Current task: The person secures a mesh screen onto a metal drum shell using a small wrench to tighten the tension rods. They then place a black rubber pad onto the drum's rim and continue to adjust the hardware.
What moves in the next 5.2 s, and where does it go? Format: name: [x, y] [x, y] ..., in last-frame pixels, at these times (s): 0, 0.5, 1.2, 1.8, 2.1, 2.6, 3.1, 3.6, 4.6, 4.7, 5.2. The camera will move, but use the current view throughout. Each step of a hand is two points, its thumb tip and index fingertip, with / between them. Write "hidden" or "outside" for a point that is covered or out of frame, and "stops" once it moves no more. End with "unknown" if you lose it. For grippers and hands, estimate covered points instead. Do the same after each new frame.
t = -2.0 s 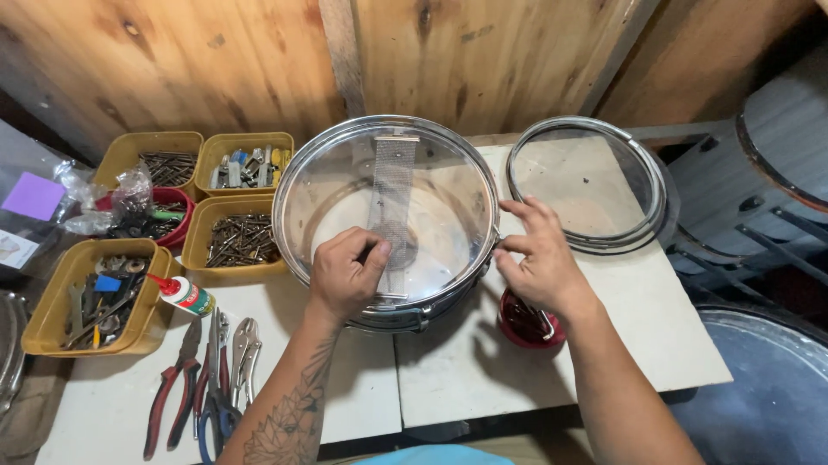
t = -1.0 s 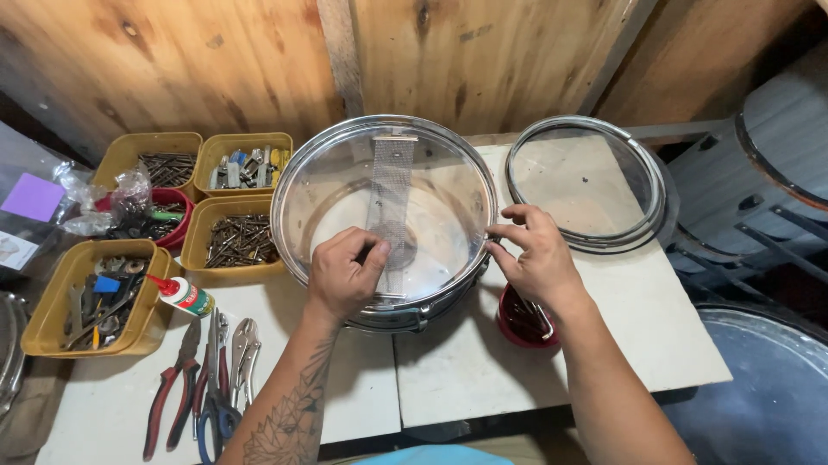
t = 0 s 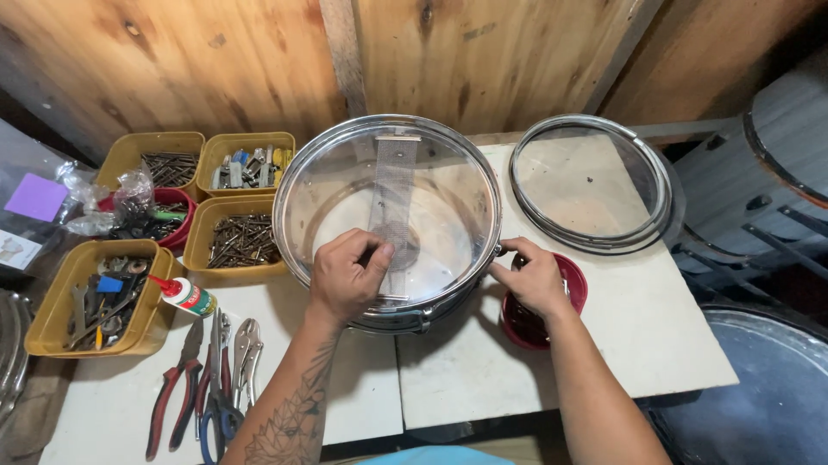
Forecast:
metal tension rod: [499, 251] [499, 253] [498, 253] [498, 253] [497, 253] [501, 247] [502, 239] [521, 284] hidden hidden hidden
left hand: [389, 244]/[384, 255] [389, 244]/[385, 255] [390, 245]/[385, 255] [389, 246]/[386, 255] [390, 245]/[386, 254] [390, 245]/[386, 255] [393, 245]/[386, 253] [393, 244]/[388, 253] [311, 207]/[300, 205] [290, 206]/[276, 215] [284, 211]/[277, 219]
right hand: [491, 267]/[497, 247] [497, 263]/[500, 257] [498, 263]/[499, 251] [499, 262]/[498, 251] [496, 266]/[497, 251] [505, 250]/[504, 236] [505, 237]/[506, 230] [527, 292]/[526, 286] [509, 214]/[516, 217] [498, 211]/[507, 224] [494, 216]/[509, 227]

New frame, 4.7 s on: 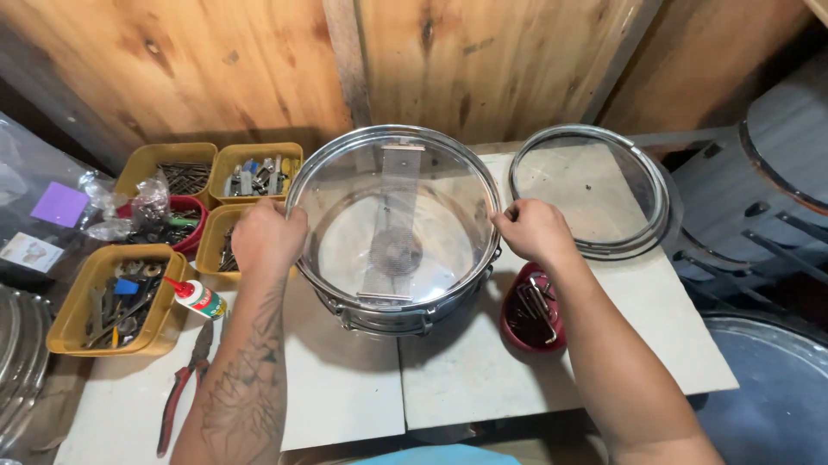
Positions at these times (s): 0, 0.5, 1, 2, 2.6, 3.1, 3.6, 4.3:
left hand: [299, 212]/[285, 220] [292, 216]/[286, 224] [267, 198]/[267, 205] [275, 204]/[270, 206] [293, 234]/[292, 235] [295, 239]/[284, 227] [297, 309]/[295, 307] [335, 368]/[327, 357]
right hand: [497, 217]/[506, 229] [494, 222]/[508, 233] [508, 194]/[519, 208] [532, 183]/[537, 199] [506, 238]/[517, 245] [496, 246]/[504, 236] [488, 281]/[504, 250] [465, 335]/[463, 337]

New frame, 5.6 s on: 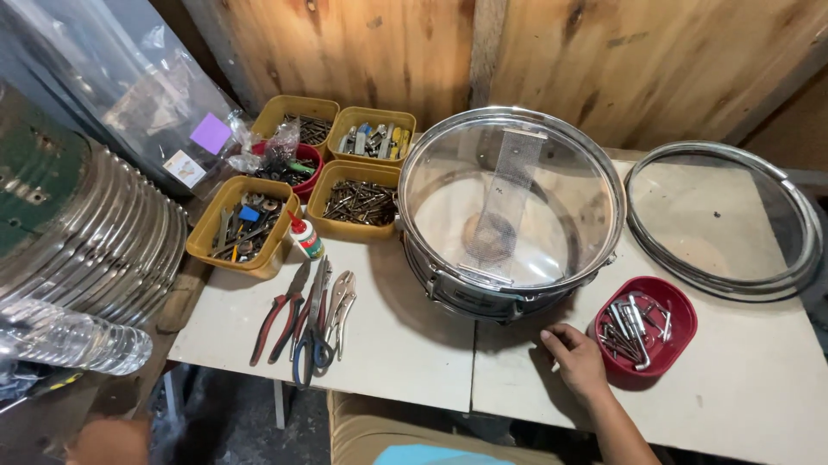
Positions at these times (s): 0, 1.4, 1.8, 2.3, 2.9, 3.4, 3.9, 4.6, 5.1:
black flexible pad: hidden [393, 306] [405, 305] [435, 318] [425, 323] [429, 332] [431, 337] [438, 344] [446, 349]
left hand: [141, 411]/[117, 430] [405, 317]/[392, 298] [412, 317]/[411, 291] [418, 318]/[422, 304] [393, 295]/[393, 299] [408, 312]/[397, 294] [439, 354]/[417, 322] [435, 354]/[430, 326] [444, 358]/[441, 343]
right hand: [544, 334]/[542, 339] [511, 301]/[524, 282] [466, 320]/[468, 301] [458, 319]/[463, 305] [463, 344]/[453, 344] [448, 349]/[452, 319] [445, 347]/[447, 323] [452, 339]/[460, 308] [453, 347]/[454, 338]

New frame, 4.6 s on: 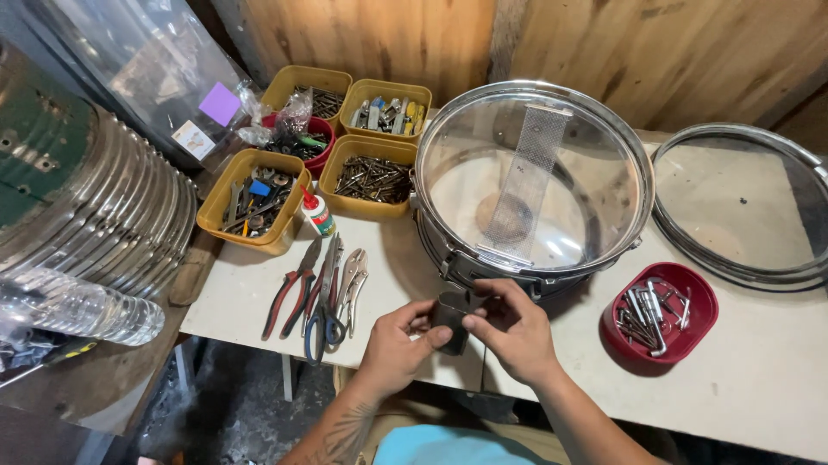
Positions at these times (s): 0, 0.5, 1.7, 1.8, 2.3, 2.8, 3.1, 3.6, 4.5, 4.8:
black flexible pad: [452, 322] [458, 327] [466, 343] [466, 346] [465, 335] [406, 291] [404, 247] [411, 203] [411, 197] [409, 205]
left hand: [449, 331]/[443, 304] [457, 336]/[454, 321] [462, 333]/[461, 343] [461, 337]/[460, 341] [451, 335]/[454, 331] [410, 298]/[396, 286] [398, 244]/[402, 239] [410, 211]/[418, 207] [418, 211]/[422, 212] [418, 224]/[426, 224]
right hand: [466, 317]/[475, 287] [465, 326]/[466, 317] [458, 329]/[455, 319] [457, 329]/[456, 330] [468, 313]/[467, 317] [483, 300]/[493, 285] [508, 276]/[521, 261] stops

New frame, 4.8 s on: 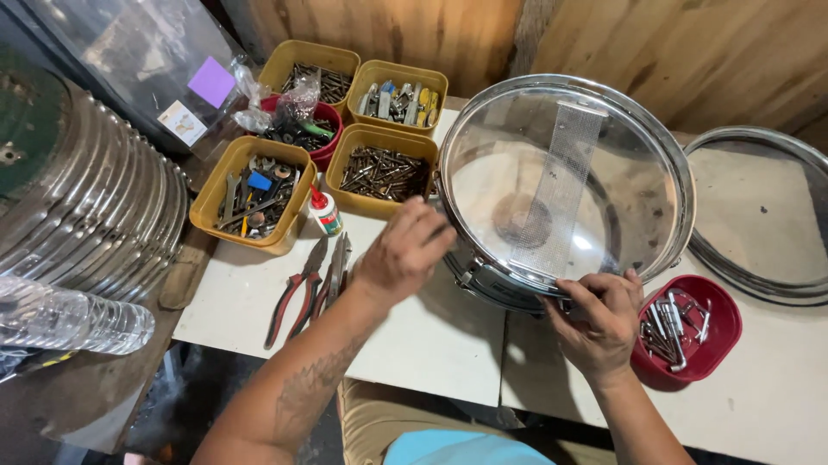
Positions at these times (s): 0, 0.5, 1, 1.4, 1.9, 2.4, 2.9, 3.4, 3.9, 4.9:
black flexible pad: [435, 213] [419, 195] [428, 189] [427, 189] [423, 178] [424, 172] [427, 194] [424, 174] [439, 223] [453, 250]
left hand: [444, 235]/[453, 235] [432, 196]/[412, 167] [434, 180]/[430, 163] [445, 196]/[433, 181] [439, 182]/[434, 192] [437, 182]/[424, 186] [443, 198]/[435, 217] [437, 180]/[431, 199] [458, 222]/[462, 246] [471, 250]/[459, 271]

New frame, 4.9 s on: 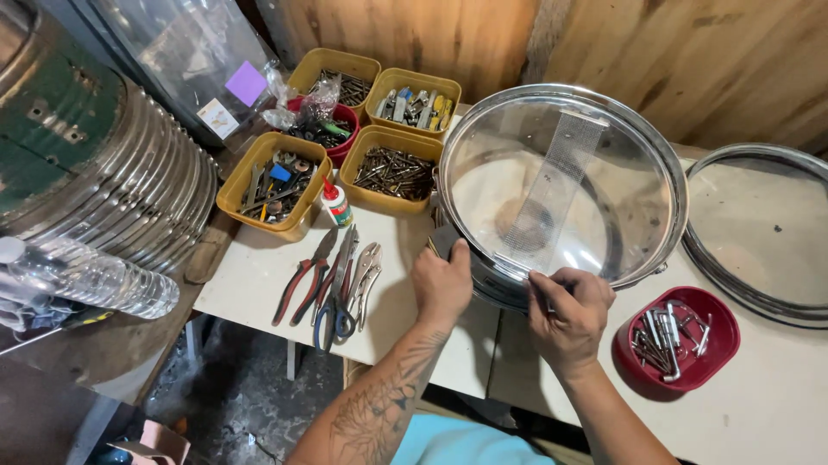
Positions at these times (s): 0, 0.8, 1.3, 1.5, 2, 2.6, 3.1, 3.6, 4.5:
black flexible pad: [445, 242] [445, 242] [419, 212] [451, 252] [421, 174] [430, 138] [426, 138] [448, 249] [424, 203]
left hand: [461, 242]/[452, 263] [463, 242]/[455, 261] [441, 215]/[430, 231] [475, 254]/[464, 271] [440, 185]/[426, 192] [436, 150]/[430, 153] [435, 149]/[429, 154] [464, 246]/[465, 265] [442, 207]/[429, 221]
right hand: [531, 278]/[530, 277] [522, 281]/[513, 269] [527, 280]/[514, 268] [526, 280]/[513, 268] [525, 277]/[511, 269] [524, 276]/[512, 267] [522, 276]/[514, 270] [523, 277]/[516, 267] [588, 284]/[594, 284]

